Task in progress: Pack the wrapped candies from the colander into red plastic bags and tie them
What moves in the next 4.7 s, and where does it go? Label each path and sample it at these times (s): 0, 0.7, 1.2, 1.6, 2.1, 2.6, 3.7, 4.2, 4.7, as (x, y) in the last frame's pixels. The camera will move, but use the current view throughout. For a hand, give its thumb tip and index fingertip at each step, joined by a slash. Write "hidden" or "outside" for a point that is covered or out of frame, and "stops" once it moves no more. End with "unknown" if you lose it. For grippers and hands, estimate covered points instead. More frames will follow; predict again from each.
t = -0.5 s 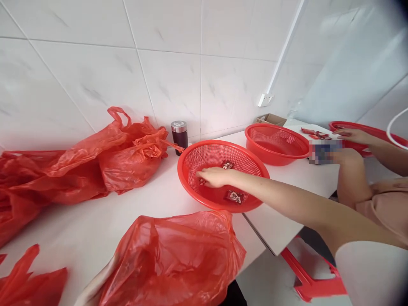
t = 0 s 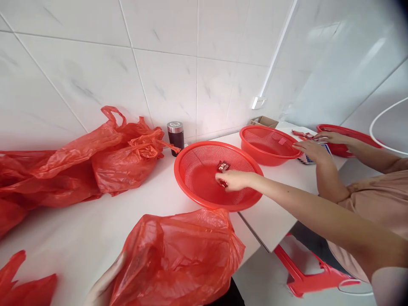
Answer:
red plastic bag: (178, 259) (173, 262) (173, 264) (172, 266) (171, 268) (166, 270) (148, 287) (131, 277) (88, 280)
red polka-dot candy packet: (221, 181) (200, 254) (200, 254) (200, 254) (200, 254) (200, 254) (200, 254) hidden hidden
dark red candy packet with round label: (227, 187) (180, 246) (180, 246) (180, 246) (180, 246) (180, 246) (180, 246) hidden hidden
dark red wrapped candy: (223, 167) (223, 167) (222, 169) (223, 169) (163, 250) (162, 268) (162, 268) hidden hidden
left hand: (131, 265)/(138, 240) (123, 274)/(129, 242) unknown
right hand: (227, 192)/(220, 186) (184, 218)/(180, 208) (224, 184)/(217, 171) (223, 176)/(219, 169) (167, 268)/(156, 257) (204, 181)/(201, 172) (220, 305)/(217, 295) (220, 194)/(204, 198) (214, 165)/(207, 178)

